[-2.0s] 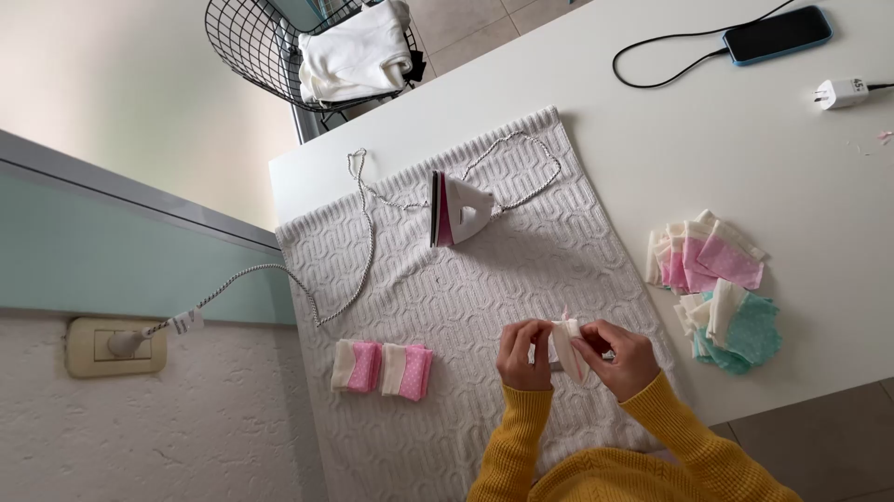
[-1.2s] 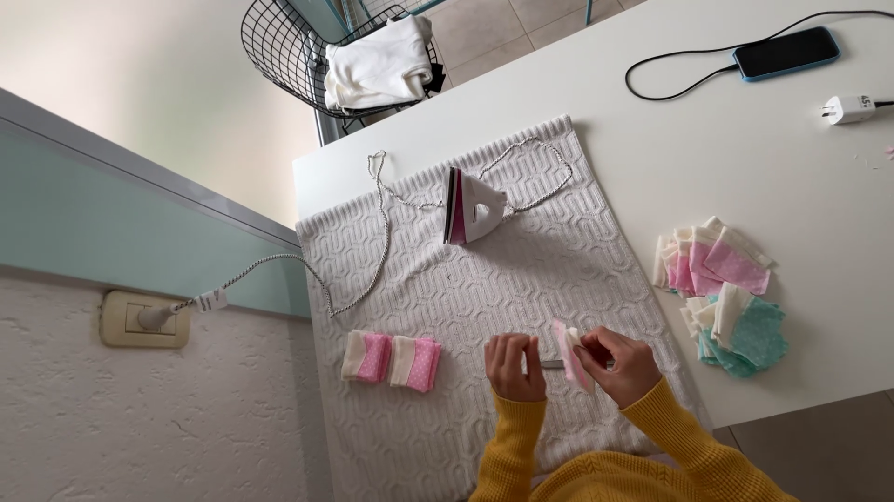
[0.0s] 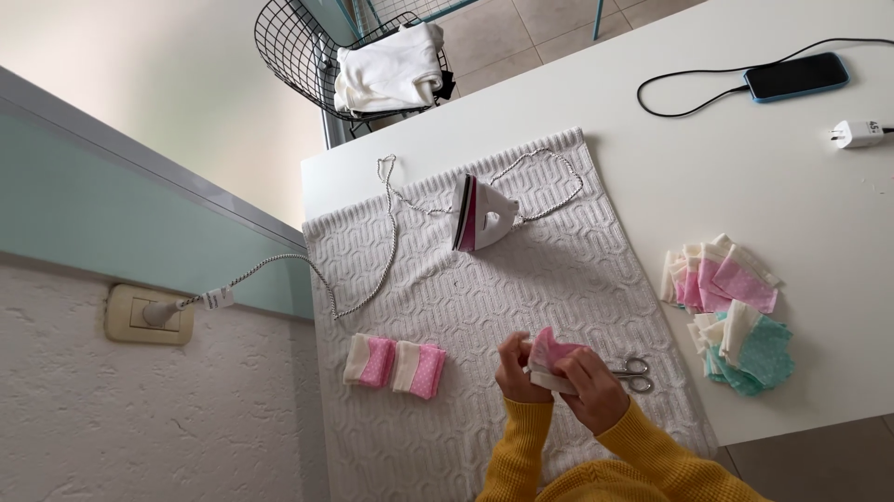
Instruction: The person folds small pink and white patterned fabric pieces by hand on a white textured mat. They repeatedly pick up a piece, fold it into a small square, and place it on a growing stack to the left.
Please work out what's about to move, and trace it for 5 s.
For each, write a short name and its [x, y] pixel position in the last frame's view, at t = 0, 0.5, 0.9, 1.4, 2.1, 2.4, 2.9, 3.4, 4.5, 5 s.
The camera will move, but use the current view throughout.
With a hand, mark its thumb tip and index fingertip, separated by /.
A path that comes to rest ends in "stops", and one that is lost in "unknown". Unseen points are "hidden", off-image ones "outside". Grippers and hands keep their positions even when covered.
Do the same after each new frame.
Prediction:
pink fabric piece with white cuff: [555, 361] [577, 358] [558, 358] [577, 364] [558, 376] [565, 392] [553, 363] [551, 369] [553, 376] [556, 380]
left hand: [545, 342]/[525, 347] [570, 359]/[567, 356] [533, 353]/[547, 354] [537, 353]/[559, 359] [525, 353]/[551, 362] [530, 363]/[541, 374] [535, 365]/[529, 357] [522, 362]/[514, 377] [530, 357]/[514, 340] [533, 360]/[517, 340]
right hand: [554, 383]/[561, 368] [564, 357]/[586, 322] [578, 357]/[569, 348] [603, 352]/[606, 376] [588, 349]/[570, 355] [593, 356]/[590, 376] [567, 383]/[564, 356] [563, 386]/[575, 359] [573, 369]/[575, 356] [567, 376]/[567, 361]

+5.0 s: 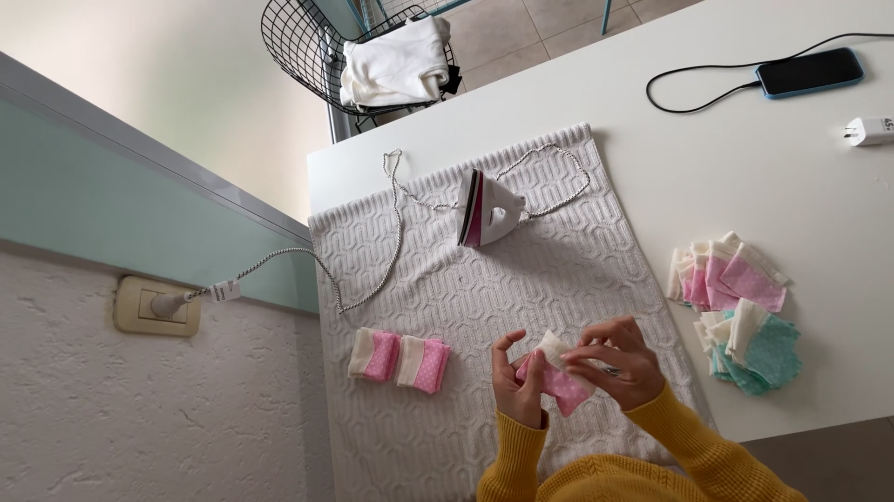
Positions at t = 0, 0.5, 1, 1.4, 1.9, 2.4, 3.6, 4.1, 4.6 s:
pink fabric piece with white cuff: [560, 374] [560, 371] [563, 364] [567, 373] [557, 364] [580, 353] [421, 368] stops
left hand: [537, 353]/[521, 334] [535, 354]/[519, 335] [536, 353]/[534, 339] [551, 354]/[551, 346] [537, 346]/[542, 339] [549, 357]/[542, 337] [406, 370]/[405, 377] [408, 378]/[388, 370] [491, 348]/[474, 332]
right hand: [571, 370]/[572, 355] [576, 365]/[577, 349] [591, 354]/[592, 337] [572, 383]/[563, 350] [581, 370]/[581, 348] [606, 332]/[590, 336] [407, 341]/[421, 335] [677, 298]/[682, 293] [716, 290]/[736, 276]

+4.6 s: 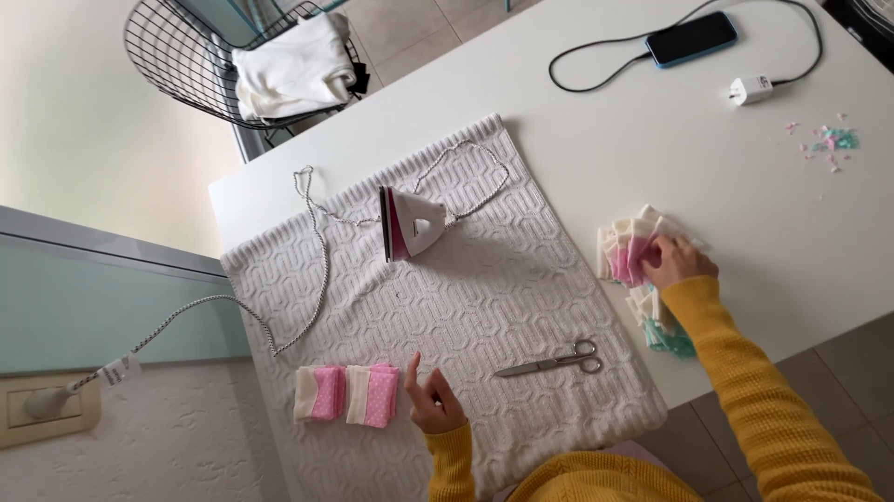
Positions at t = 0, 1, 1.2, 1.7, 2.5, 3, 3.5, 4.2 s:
pink fabric piece with white cuff: [672, 247] [558, 351] [545, 355] [509, 365] [498, 376] [501, 378] [522, 371] [520, 372]
left hand: [434, 370]/[414, 356] [511, 352]/[522, 336] [506, 367]/[518, 355] [497, 370]/[502, 356] [488, 359]/[479, 373] [492, 362]/[471, 358] [501, 388]/[512, 376] [479, 378]/[503, 388]
right hand: [641, 263]/[656, 247] [580, 330]/[569, 322] [565, 332]/[555, 325] [508, 392]/[530, 363] [501, 378]/[506, 363] [505, 376]/[519, 366] [528, 361]/[517, 343] [548, 343]/[548, 368]

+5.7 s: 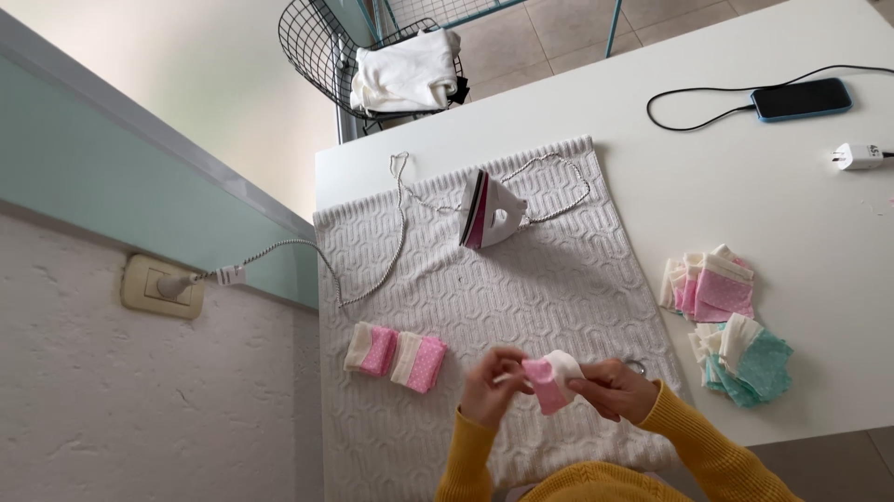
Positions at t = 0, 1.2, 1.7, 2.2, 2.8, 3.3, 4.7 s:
pink fabric piece with white cuff: [552, 381] [557, 359] [555, 355] [544, 362] [413, 356] [407, 357] [419, 358]
pink fabric piece with white cuff: [725, 287] [725, 287] [725, 287] [725, 287] [725, 287] hidden [604, 318]
left hand: [520, 361]/[522, 353] [531, 351]/[537, 352] [540, 360]/[523, 331] [513, 353]/[519, 355] [401, 370]/[410, 379] [448, 361]/[409, 347] [598, 341]/[592, 330]
right hand: [575, 382]/[558, 388] [567, 356]/[571, 341] [567, 365]/[577, 356] [555, 354]/[545, 355] [421, 349]/[442, 345] [422, 346]/[427, 341] [615, 327]/[608, 319]

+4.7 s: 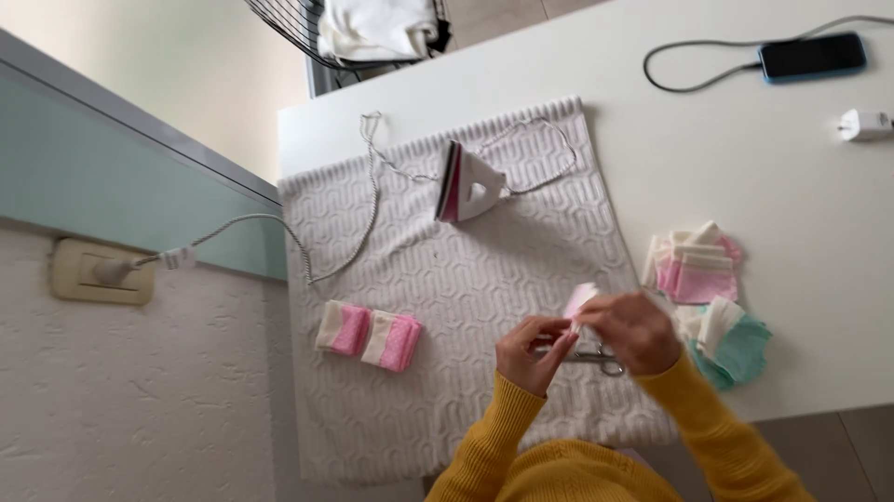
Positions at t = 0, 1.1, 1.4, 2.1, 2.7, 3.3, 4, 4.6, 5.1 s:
pink fabric piece with white cuff: [581, 303] [509, 334] [513, 343] [545, 344] [535, 357] [541, 357] [538, 390] [535, 369] [535, 377]
left hand: [571, 334]/[566, 322] [497, 332]/[482, 319] [490, 337]/[484, 348] [527, 359]/[528, 359] [493, 344]/[511, 356] [503, 357]/[521, 377] [500, 360]/[521, 376] [522, 382]/[524, 345] [517, 372]/[519, 354]
right hand: [590, 320]/[583, 312] [505, 370]/[508, 362] [524, 349]/[529, 340] [543, 323]/[556, 313] [568, 353]/[552, 365] [564, 329]/[561, 358] [560, 347]/[539, 363] [540, 376]/[532, 352] [542, 364]/[541, 347]

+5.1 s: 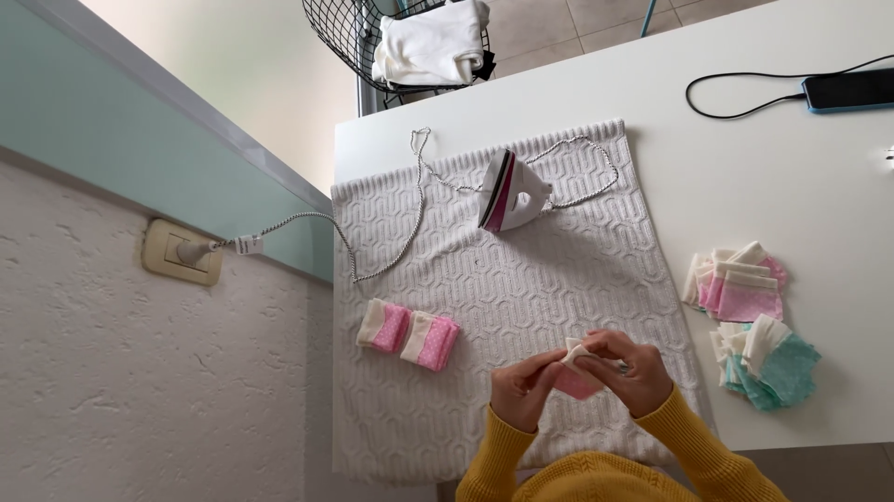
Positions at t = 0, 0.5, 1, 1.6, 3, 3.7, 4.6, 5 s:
pink fabric piece with white cuff: [577, 371] [546, 370] [459, 355] [426, 333] [430, 341] stops
pink fabric piece with white cuff: [749, 297] [749, 297] [749, 297] hidden [681, 303] [565, 365] [551, 378] [589, 371]
left hand: [558, 366]/[561, 350] [514, 341]/[517, 345] [434, 354]/[436, 355] [444, 335]/[420, 316] [602, 367]/[605, 350] [559, 357]/[550, 340] [550, 366]/[529, 343] [585, 393]/[579, 383]
right hand: [582, 363]/[581, 347] [581, 361]/[576, 360] [474, 340]/[481, 339] [438, 324]/[432, 312] [716, 328]/[709, 319] [582, 391]/[578, 379] [550, 394]/[563, 387] [588, 354]/[598, 342]

